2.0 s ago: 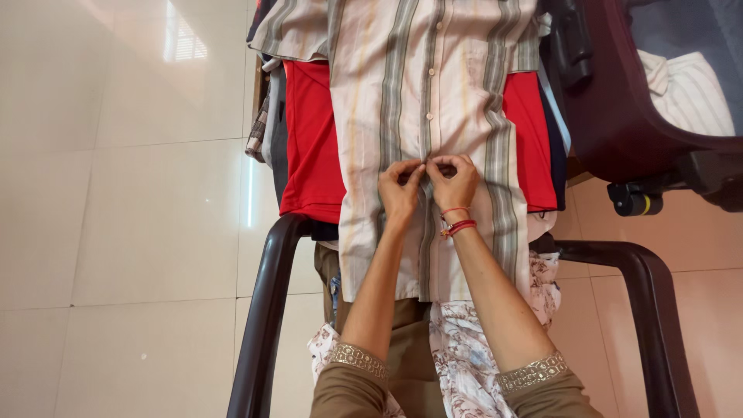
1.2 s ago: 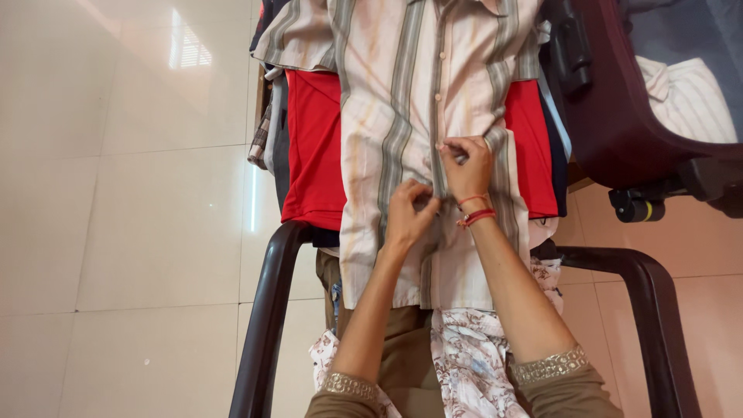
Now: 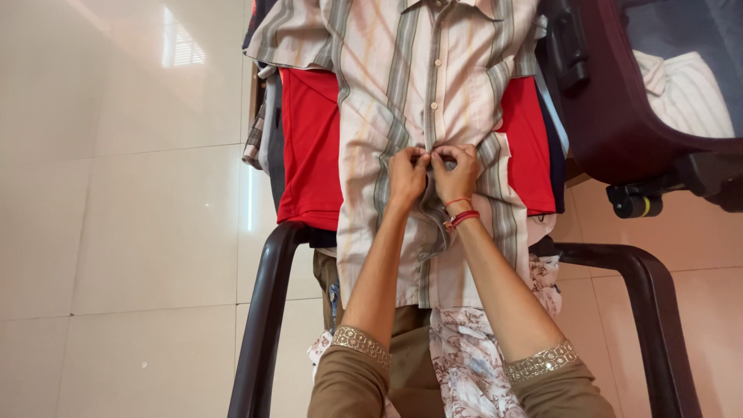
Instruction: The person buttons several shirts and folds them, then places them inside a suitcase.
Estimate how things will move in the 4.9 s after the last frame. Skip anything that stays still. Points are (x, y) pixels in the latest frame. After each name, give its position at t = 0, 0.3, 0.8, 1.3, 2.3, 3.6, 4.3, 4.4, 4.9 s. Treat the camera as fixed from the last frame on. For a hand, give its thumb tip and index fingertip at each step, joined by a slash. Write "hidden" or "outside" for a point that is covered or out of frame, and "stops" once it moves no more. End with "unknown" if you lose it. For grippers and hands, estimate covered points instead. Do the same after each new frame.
striped short-sleeved shirt: (430, 132) (430, 132) (428, 135) (429, 136) (433, 142) (436, 128) (436, 120) (437, 120) (440, 97)
left hand: (426, 154)/(423, 153) (427, 152)/(425, 151) (424, 103)/(417, 101) (424, 110)/(423, 110) (425, 76)/(422, 71) (438, 75)/(434, 71) (378, 13)/(372, 4) outside outside
right hand: (434, 154)/(438, 152) (439, 159)/(440, 151) (442, 109)/(442, 109) (434, 112)/(439, 114) (450, 80)/(451, 72) (445, 71)/(449, 75) (499, 40)/(501, 21) (512, 20)/outside outside

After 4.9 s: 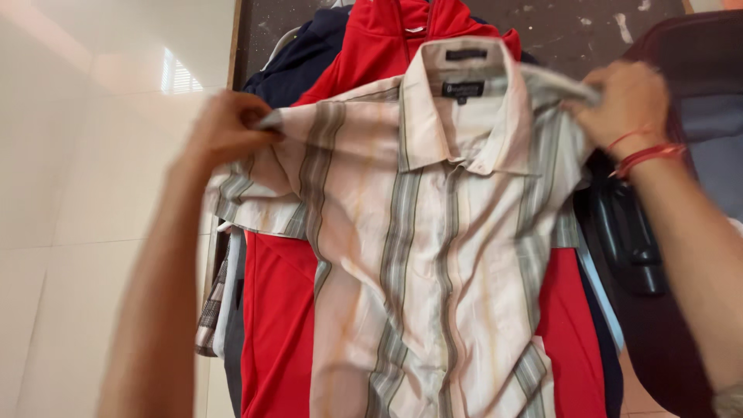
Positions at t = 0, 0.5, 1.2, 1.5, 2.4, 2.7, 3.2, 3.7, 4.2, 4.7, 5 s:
striped short-sleeved shirt: (441, 302) (426, 262) (412, 262) (414, 292) (404, 417) outside (413, 347) (411, 317) (407, 306) (407, 356) (414, 318)
left hand: (274, 140)/(270, 119) (275, 81)/(215, 24) (335, 392)/(310, 404) outside/(311, 417) outside outside outside outside outside outside outside

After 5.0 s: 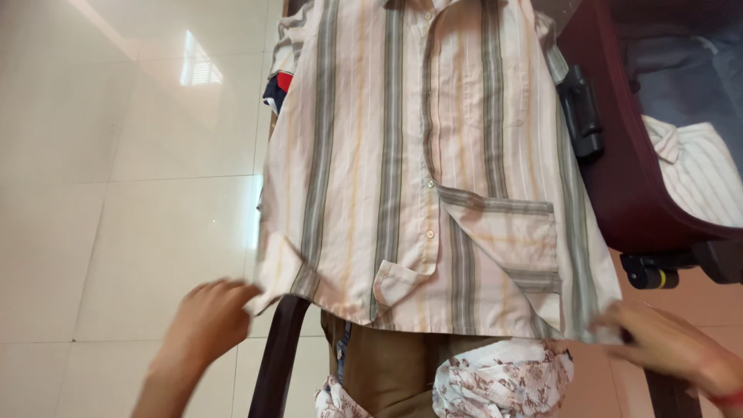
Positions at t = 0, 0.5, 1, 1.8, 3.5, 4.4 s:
left hand: (247, 308)/(265, 290) (420, 329)/(428, 320) (420, 397)/(421, 385) (473, 216)/(454, 178) (474, 220)/(457, 180) (478, 224)/(460, 183)
right hand: (599, 339)/(588, 320) (506, 233)/(519, 223) (432, 353)/(426, 334) (566, 79)/(574, 75) unknown

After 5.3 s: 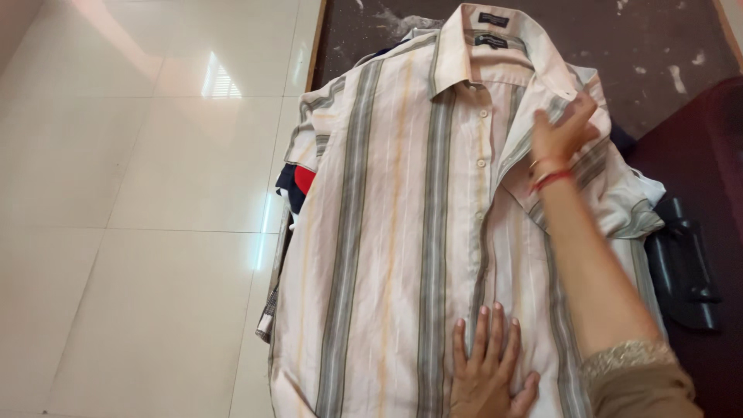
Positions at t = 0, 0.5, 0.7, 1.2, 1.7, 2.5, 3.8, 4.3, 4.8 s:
striped short-sleeved shirt: (478, 250) (479, 245) (478, 242) (474, 237) (477, 250) (474, 247) (471, 242) (467, 239) (466, 256)
left hand: (533, 374)/(511, 319) (536, 373)/(512, 318) (536, 374)/(512, 318) (449, 305)/(442, 272) (266, 128)/(262, 133) (412, 138)/(411, 102) (395, 185)/(395, 177) (299, 211)/(300, 189) (278, 218)/(283, 202)
right hand: (530, 116)/(572, 95) (492, 90)/(504, 63) (480, 118)/(513, 73) (441, 193)/(457, 151) (436, 196)/(453, 154) (437, 193)/(453, 153) (434, 190)/(452, 153) (434, 192)/(452, 158) (437, 208)/(448, 169)

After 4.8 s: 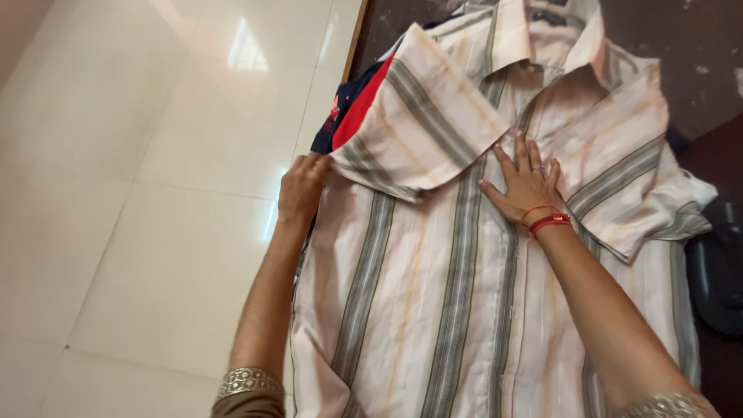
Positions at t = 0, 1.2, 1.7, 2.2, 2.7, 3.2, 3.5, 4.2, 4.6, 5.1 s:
striped short-sleeved shirt: (505, 232) (496, 263) (492, 244) (491, 239) (497, 255) (497, 260) (497, 246) (494, 238) stops
left hand: (321, 172)/(328, 158) (440, 365)/(433, 321) (500, 382)/(484, 329) (501, 381)/(484, 328) (487, 375)/(471, 324) (377, 337)/(347, 300) (316, 260)/(284, 245) (292, 284)/(304, 282) (306, 301)/(313, 286) (316, 298)/(316, 279)
right hand: (481, 182)/(498, 144) outside/(555, 381) outside/(651, 408) outside (497, 387)/(518, 349) (496, 395)/(514, 356) (495, 391)/(514, 355) stops

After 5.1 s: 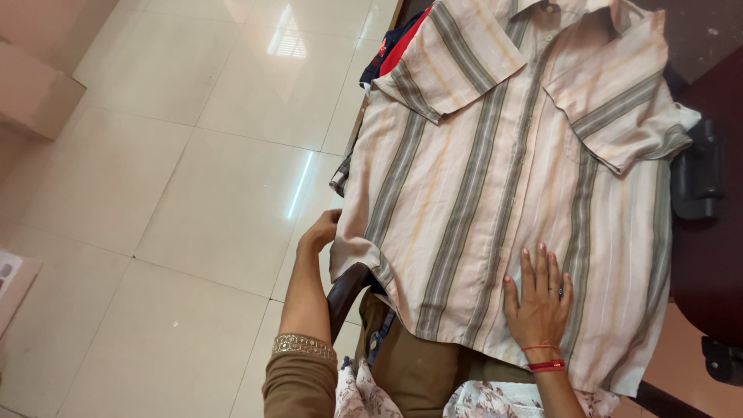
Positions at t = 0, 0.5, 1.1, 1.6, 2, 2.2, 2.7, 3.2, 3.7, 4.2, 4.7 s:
left hand: (349, 227)/(349, 215) (349, 226)/(348, 215) (349, 227)/(344, 218) (348, 230)/(341, 220) (350, 213)/(348, 204) (345, 227)/(338, 213) (360, 219)/(356, 210) (358, 229)/(354, 223) (351, 226)/(345, 209) (364, 233)/(358, 222) (364, 233)/(358, 220)

